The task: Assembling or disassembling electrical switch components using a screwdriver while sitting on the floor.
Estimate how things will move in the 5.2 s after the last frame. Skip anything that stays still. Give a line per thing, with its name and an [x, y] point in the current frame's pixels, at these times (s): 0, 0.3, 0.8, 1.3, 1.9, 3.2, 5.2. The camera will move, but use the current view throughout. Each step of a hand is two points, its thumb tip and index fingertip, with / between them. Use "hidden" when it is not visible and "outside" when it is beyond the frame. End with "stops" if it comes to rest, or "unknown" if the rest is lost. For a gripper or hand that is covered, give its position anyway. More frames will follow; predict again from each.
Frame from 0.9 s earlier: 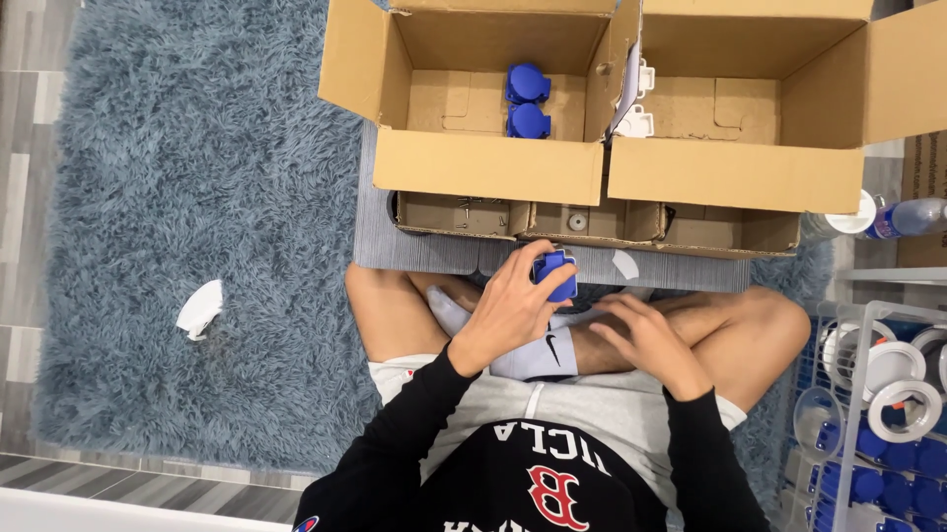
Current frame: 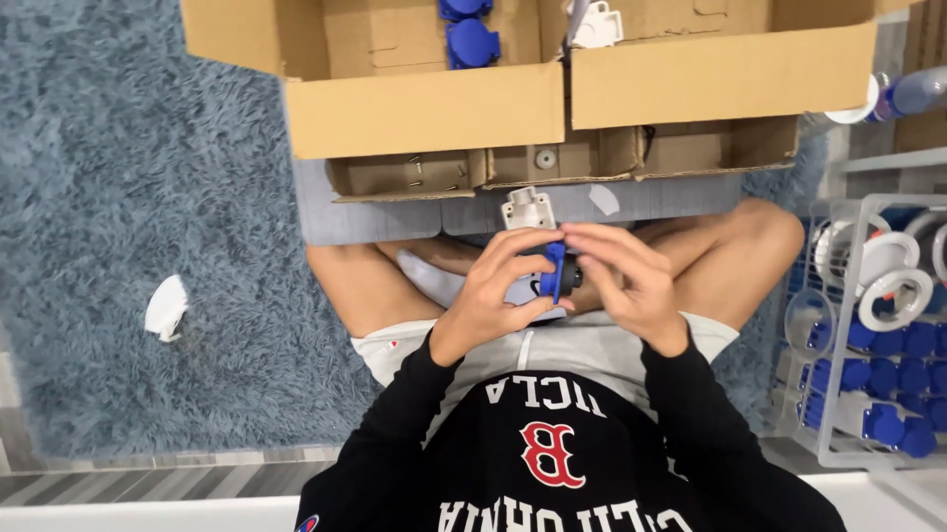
blue and black socket component: [559, 273] [556, 270] [499, 251] [515, 278] [538, 302] [516, 284] hidden
clear glass mug with white lid: [839, 105] [839, 105] [839, 105] [839, 105] [839, 105] [942, 360] hidden
left hand: [569, 296]/[558, 265] [568, 291]/[554, 260] [532, 281]/[485, 246] [535, 309]/[506, 265] [543, 326]/[536, 286] [523, 295]/[513, 270] [525, 330]/[513, 282]
right hand: [577, 254]/[568, 238] [578, 255]/[574, 247] [693, 241]/[681, 224] [816, 180]/[840, 158] [766, 122]/[882, 78] outside outside/[810, 485]

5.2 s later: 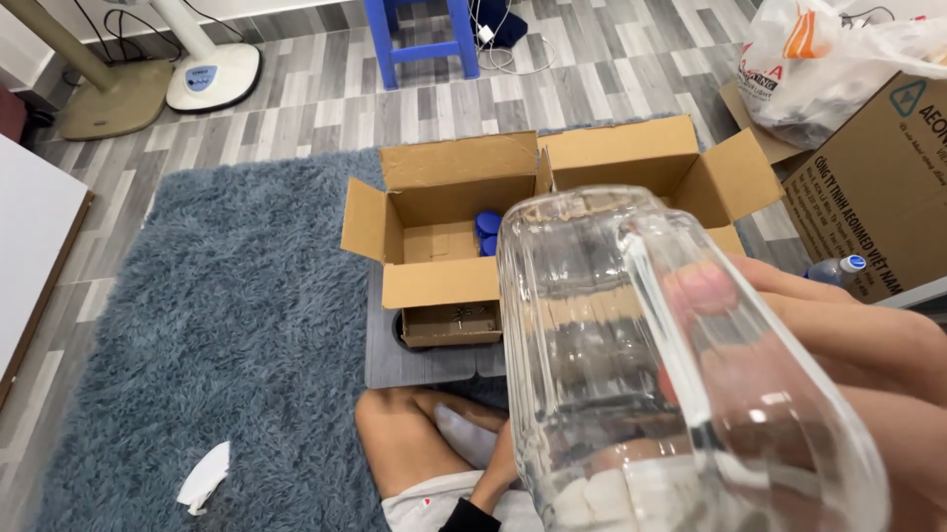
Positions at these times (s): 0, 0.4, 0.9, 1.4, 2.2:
clear glass mug with white lid: [644, 369] [666, 432] [789, 353] [822, 332] [742, 346]
left hand: [552, 480]/[537, 433] [546, 452]/[533, 409] [539, 432]/[536, 422] [547, 451]/[529, 417] [550, 454]/[542, 426]
right hand: [716, 418]/[657, 338] [686, 456]/[678, 371] unknown

